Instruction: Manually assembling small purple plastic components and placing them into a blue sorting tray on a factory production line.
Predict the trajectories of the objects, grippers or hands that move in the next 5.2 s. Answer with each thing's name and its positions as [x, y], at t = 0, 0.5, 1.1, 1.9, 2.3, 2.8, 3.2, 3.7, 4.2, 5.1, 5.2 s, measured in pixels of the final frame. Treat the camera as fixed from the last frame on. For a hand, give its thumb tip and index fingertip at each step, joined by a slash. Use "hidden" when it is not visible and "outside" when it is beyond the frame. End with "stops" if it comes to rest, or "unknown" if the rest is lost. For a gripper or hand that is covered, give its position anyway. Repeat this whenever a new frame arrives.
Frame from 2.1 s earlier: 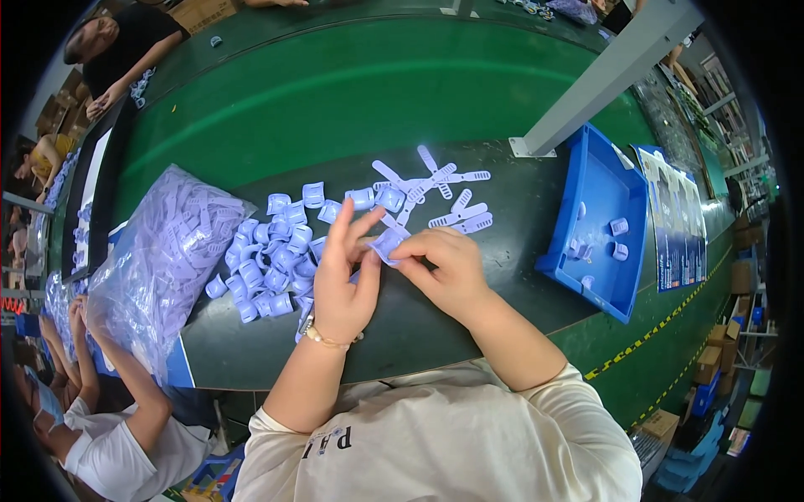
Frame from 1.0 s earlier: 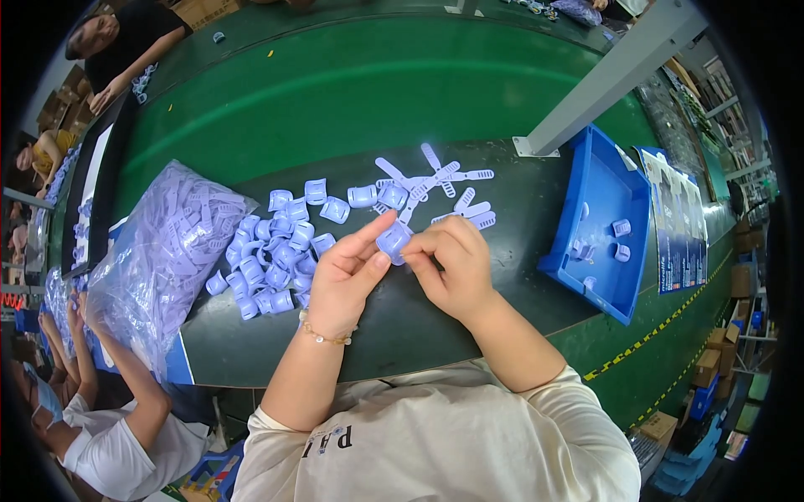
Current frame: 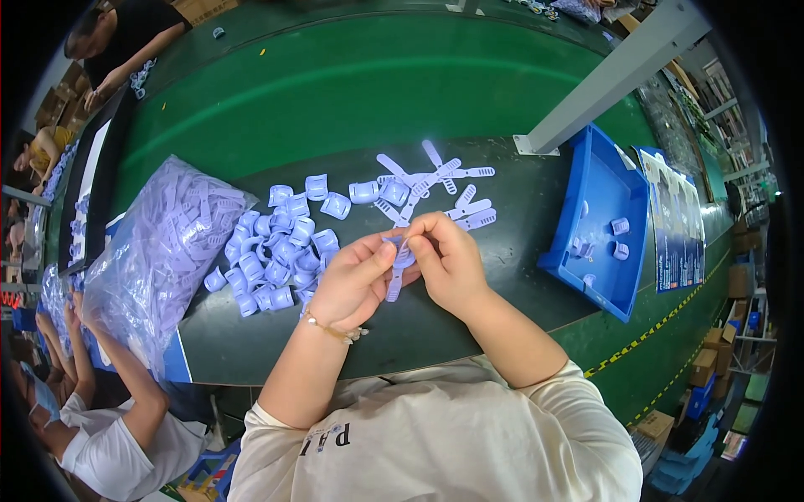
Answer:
purple plastic clip with strap: [398, 251] [391, 248] [408, 256] [408, 258] [410, 259] [386, 258] [387, 257] [386, 244] [387, 247] [379, 254] [377, 254]
left hand: [390, 242]/[414, 232] [374, 236]/[395, 232] [394, 247]/[410, 242] [399, 281]/[406, 221] [402, 274]/[405, 214] [385, 268]/[391, 213] [389, 264]/[385, 204] [382, 256]/[364, 198] [381, 261]/[369, 199] [370, 258]/[355, 203] [369, 260]/[359, 208]
right hand: [409, 238]/[410, 240] [406, 251]/[402, 235] [430, 244]/[433, 248] [409, 247]/[415, 229] [414, 238]/[419, 224] [399, 259]/[392, 243] [395, 258]/[396, 243] [400, 259]/[400, 246] [399, 265]/[396, 252] [386, 264]/[387, 242] [386, 264]/[384, 243]

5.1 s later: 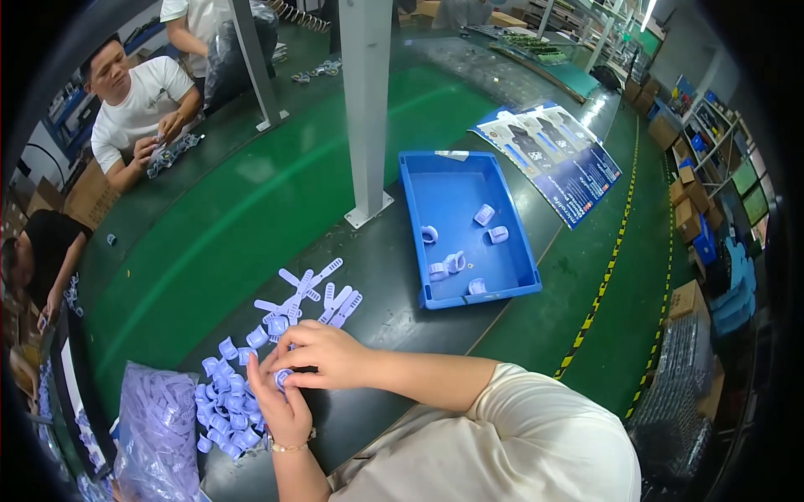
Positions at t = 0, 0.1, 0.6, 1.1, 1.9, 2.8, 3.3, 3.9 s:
purple plastic clip with strap: [284, 378] [284, 378] [286, 378] [294, 373] [290, 364] [278, 363] [291, 364] [283, 352]
left hand: [284, 382]/[248, 353] [286, 383]/[253, 354] [282, 379]/[269, 360] [293, 378]/[289, 365] [295, 377]/[289, 370] [281, 374]/[283, 373] [287, 369]/[296, 376] [285, 368]/[288, 367]
right hand: [291, 382]/[281, 369] [292, 383]/[281, 369] [290, 377]/[288, 370] [290, 365]/[286, 368] [296, 358]/[282, 353] [297, 372]/[294, 363] [304, 362]/[298, 360] [305, 359]/[298, 360]

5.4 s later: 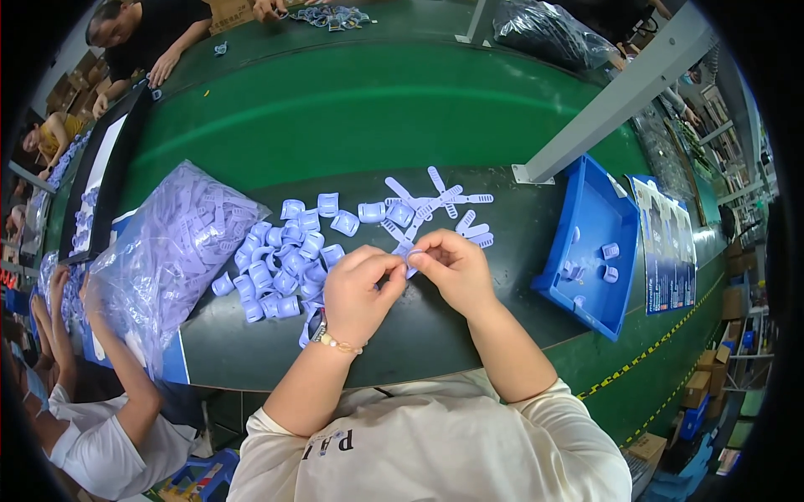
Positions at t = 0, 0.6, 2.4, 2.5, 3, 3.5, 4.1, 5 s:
right hand: [411, 260]/[412, 255] [414, 256]/[416, 243] [412, 258]/[412, 253] [412, 258]/[411, 253] [413, 258]/[415, 253] [411, 257]/[419, 240] [409, 261]/[417, 241] [395, 280]/[396, 252]

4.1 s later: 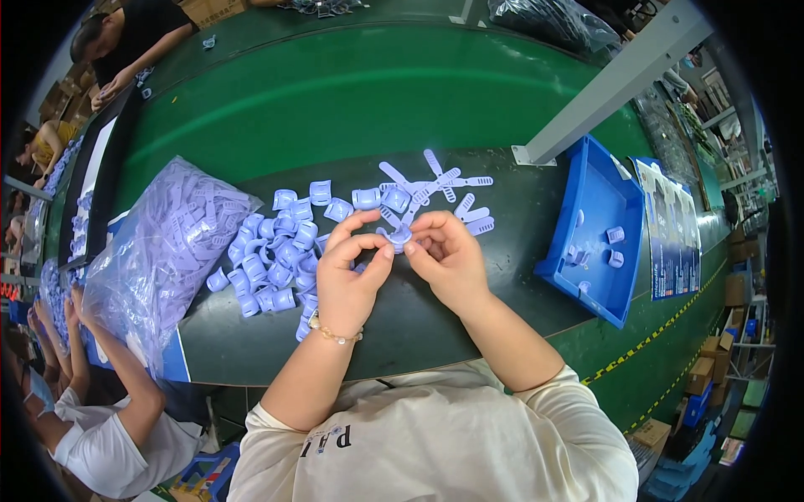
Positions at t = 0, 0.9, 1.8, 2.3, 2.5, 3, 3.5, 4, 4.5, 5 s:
purple plastic clip with strap: [398, 237] [388, 246] [617, 192] stops
curved purple plastic clip: [366, 198] [366, 198] [375, 209] [367, 241] [364, 254] [364, 241] [338, 239] [331, 222] [361, 231] [377, 238]
slotted purple plastic strap: [391, 217] [391, 217] [401, 225] [397, 243] [396, 245] [383, 257] [390, 262] [396, 252] [382, 259] [390, 243]
left hand: [389, 252]/[386, 247] [388, 259]/[381, 246] [371, 245]/[370, 198] [379, 257]/[369, 216] [374, 263]/[359, 216] [365, 246]/[372, 218] [310, 217]/[355, 213] [317, 221]/[325, 194] [361, 235]/[359, 211] [373, 243]/[377, 225]
right hand: [406, 248]/[413, 227] [392, 269]/[391, 239] [425, 236]/[433, 223] [419, 253]/[423, 243] [408, 256]/[410, 242] [400, 260]/[399, 251] [400, 265]/[399, 255] [402, 257]/[397, 251] [385, 269]/[384, 263] [395, 250]/[393, 253]

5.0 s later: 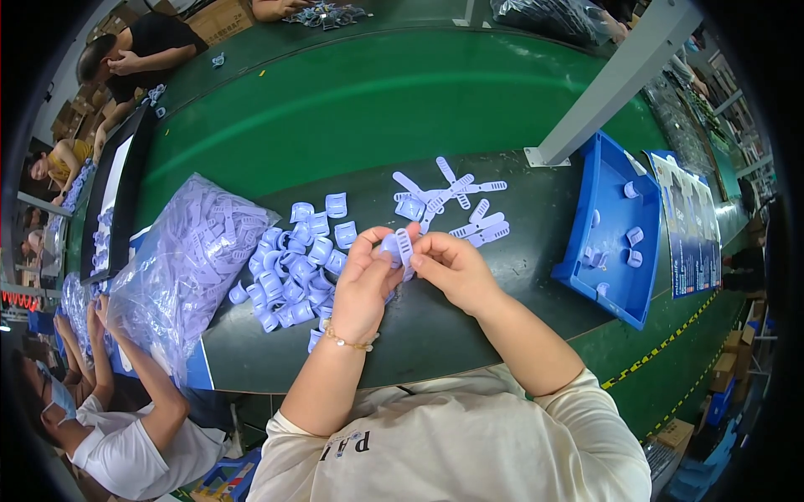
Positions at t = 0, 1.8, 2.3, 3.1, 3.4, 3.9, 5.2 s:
slotted purple plastic strap: [406, 252] [402, 265] [403, 264] [414, 282] [414, 281] [395, 271] [400, 290]
left hand: [388, 253]/[392, 235] [379, 249]/[376, 231] [378, 250]/[375, 231] [393, 261]/[395, 249] [397, 267]/[401, 259] [385, 262]/[388, 247] [409, 268]/[406, 233]
right hand: [410, 260]/[409, 262] [407, 268]/[410, 278] [409, 265]/[412, 279] [409, 265]/[406, 273] [413, 267]/[414, 266] [401, 276]/[408, 265] [426, 257]/[431, 251]

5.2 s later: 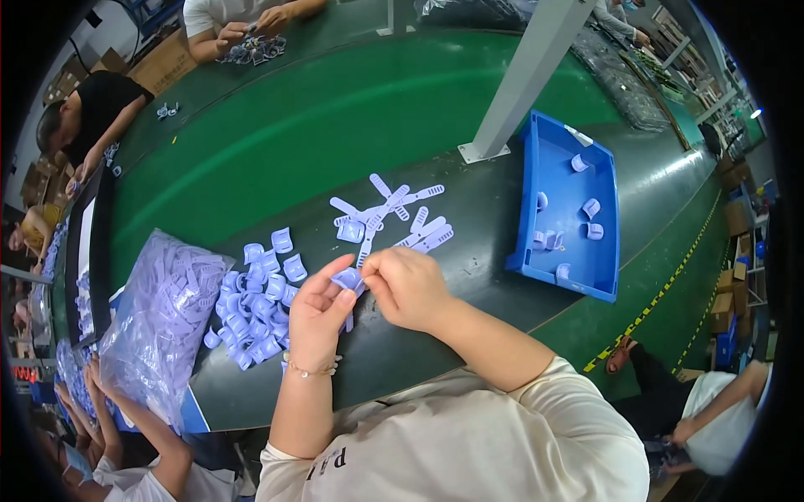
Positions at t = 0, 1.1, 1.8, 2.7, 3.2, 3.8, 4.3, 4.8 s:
curved purple plastic clip: [348, 280] [346, 288] [361, 292] [362, 306] [370, 313] [363, 309] stops
slotted purple plastic strap: [350, 314] [356, 311] [360, 279] [368, 293] [363, 292] [356, 290] [358, 296] [364, 293]
left hand: [354, 291]/[348, 257] [339, 279]/[344, 285] [350, 293]/[345, 264] [368, 320]/[343, 251] [380, 324]/[364, 260] [364, 322]/[345, 257] [369, 316]/[339, 251] [369, 312]/[344, 251]
right hand: [369, 277]/[371, 272] [363, 288]/[360, 274] [369, 279]/[367, 248] [369, 300]/[365, 288] [363, 300]/[368, 287] [361, 294]/[361, 280] [367, 304]/[362, 286] [365, 291]/[367, 283]

